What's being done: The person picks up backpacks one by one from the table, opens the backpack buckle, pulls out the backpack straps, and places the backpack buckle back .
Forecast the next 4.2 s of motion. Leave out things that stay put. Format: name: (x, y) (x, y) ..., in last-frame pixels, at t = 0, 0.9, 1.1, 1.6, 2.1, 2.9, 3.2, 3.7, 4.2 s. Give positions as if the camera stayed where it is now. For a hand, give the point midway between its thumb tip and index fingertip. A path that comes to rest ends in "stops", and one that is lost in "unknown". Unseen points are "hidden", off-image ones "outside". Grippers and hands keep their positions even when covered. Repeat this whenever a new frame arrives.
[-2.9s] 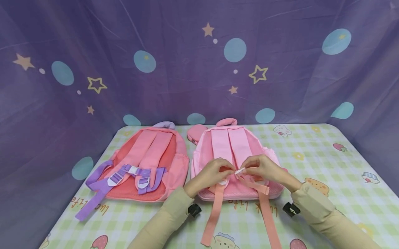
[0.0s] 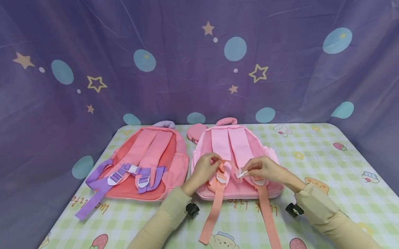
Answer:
left hand: (216, 161) (217, 162) (218, 162) (219, 161) (220, 161) (215, 172) (212, 179) (209, 187) (208, 190)
right hand: (240, 173) (239, 182) (240, 184) (242, 184) (243, 183) (255, 176) (258, 176) (259, 178) (256, 183)

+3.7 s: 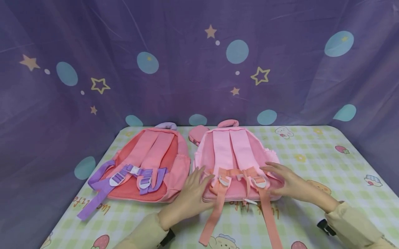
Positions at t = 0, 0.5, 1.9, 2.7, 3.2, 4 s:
light pink backpack with peach straps: (236, 160) (237, 161) (242, 161) (256, 160) (264, 160) (278, 160)
left hand: (211, 189) (210, 192) (216, 190) (231, 187) (240, 186) (256, 185)
right hand: (260, 180) (257, 185) (263, 187) (279, 187) (288, 186) (305, 185)

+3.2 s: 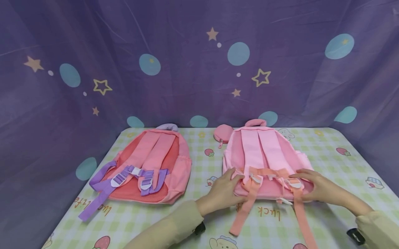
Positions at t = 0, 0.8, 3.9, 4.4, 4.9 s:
light pink backpack with peach straps: (266, 161) (279, 162) (319, 162) stops
left hand: (241, 188) (257, 187) (297, 197) (267, 189) (240, 185)
right hand: (290, 188) (306, 187) (345, 182) (309, 172) (275, 171)

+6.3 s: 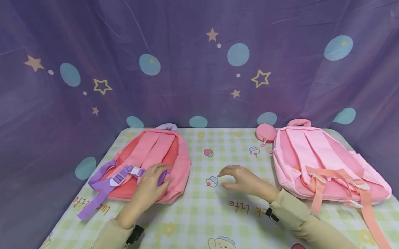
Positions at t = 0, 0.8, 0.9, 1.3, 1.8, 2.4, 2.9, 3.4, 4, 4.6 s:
coral backpack with purple straps: (150, 165) (150, 165) (150, 165) (150, 165) (150, 165) (150, 164) (150, 164) (151, 165) (162, 165) (171, 165)
left hand: (166, 175) (134, 178) (131, 178) (119, 177) (110, 177) (108, 179) (109, 180) (111, 180) (122, 181) (131, 182)
right hand: (214, 181) (191, 186) (188, 187) (178, 189) (167, 191) (161, 190) (161, 192) (164, 193) (175, 195) (185, 196)

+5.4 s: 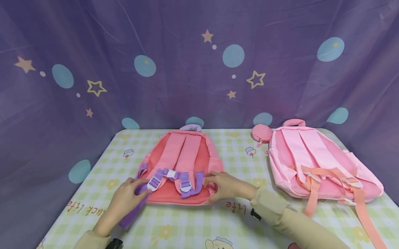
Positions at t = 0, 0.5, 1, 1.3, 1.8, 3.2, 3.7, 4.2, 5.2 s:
coral backpack with purple straps: (183, 167) (190, 167) (201, 168) (206, 168) (214, 169) (224, 168) stops
left hand: (145, 186) (155, 187) (165, 189) (171, 191) (182, 192) (191, 186) (203, 180) (209, 175) (212, 175)
right hand: (201, 197) (212, 197) (223, 198) (231, 199) (243, 199) (250, 188) (235, 181) (224, 177) (218, 178)

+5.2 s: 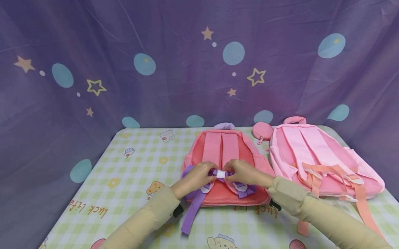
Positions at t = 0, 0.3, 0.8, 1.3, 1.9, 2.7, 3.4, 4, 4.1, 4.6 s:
left hand: (213, 173) (213, 173) (213, 171) (213, 169) (214, 170) (210, 171) (204, 166) stops
right hand: (219, 176) (219, 176) (218, 174) (218, 172) (218, 172) (223, 173) (225, 177) (224, 167) (223, 165) (217, 164)

